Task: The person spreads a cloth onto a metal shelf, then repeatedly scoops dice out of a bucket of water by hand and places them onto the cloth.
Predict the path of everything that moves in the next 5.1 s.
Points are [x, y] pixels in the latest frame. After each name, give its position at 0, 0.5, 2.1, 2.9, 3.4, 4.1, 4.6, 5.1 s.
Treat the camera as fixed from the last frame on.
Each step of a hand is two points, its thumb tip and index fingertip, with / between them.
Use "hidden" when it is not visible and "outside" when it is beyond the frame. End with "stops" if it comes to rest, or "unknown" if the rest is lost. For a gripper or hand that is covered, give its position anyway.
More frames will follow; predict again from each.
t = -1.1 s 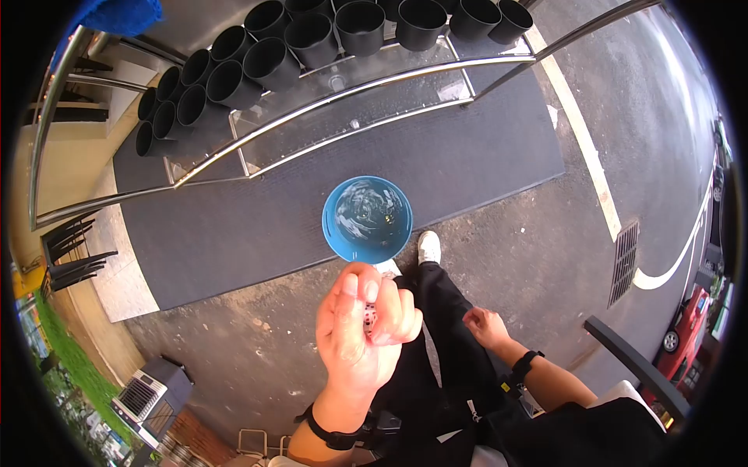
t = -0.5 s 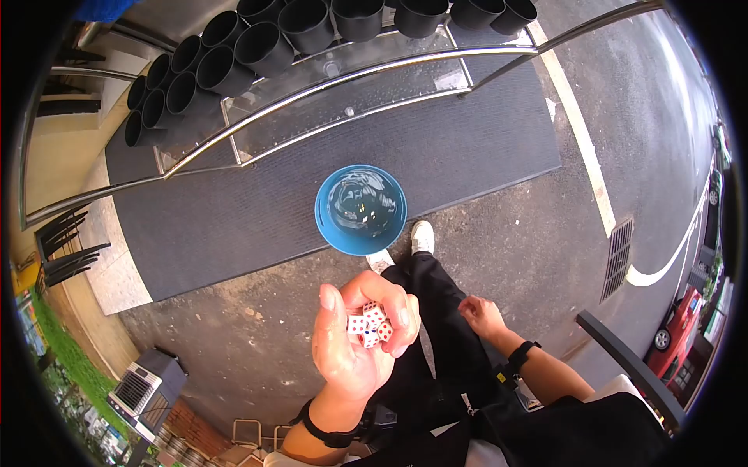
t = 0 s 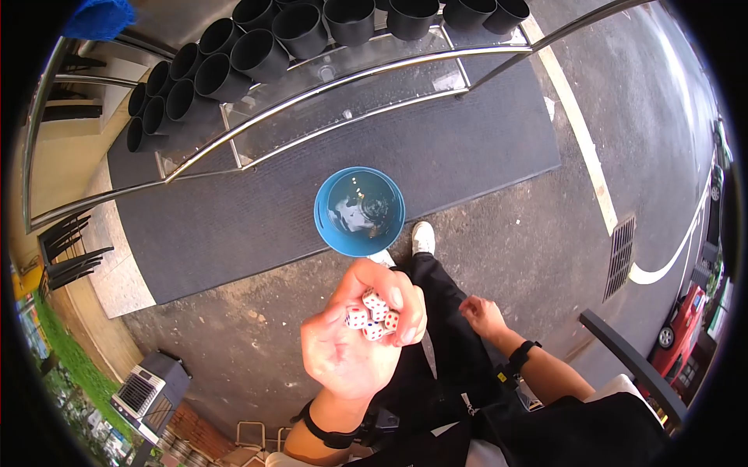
handful of white dice: [373, 316] [388, 323] [362, 344] [357, 362] hidden hidden [370, 218] hidden
left hand: [319, 281]/[388, 304] [339, 281]/[399, 321] [353, 322]/[368, 355] [305, 347]/[362, 375] [367, 215]/[368, 225] [355, 212]/[349, 220] [360, 207]/[366, 212] [347, 199]/[351, 221]
right hand: [465, 310]/[464, 309] [465, 311]/[463, 310] [454, 316]/[454, 314] [452, 318]/[452, 317] [446, 325]/[445, 323] [451, 313]/[450, 312] [446, 322]/[447, 321] [446, 323]/[447, 322]

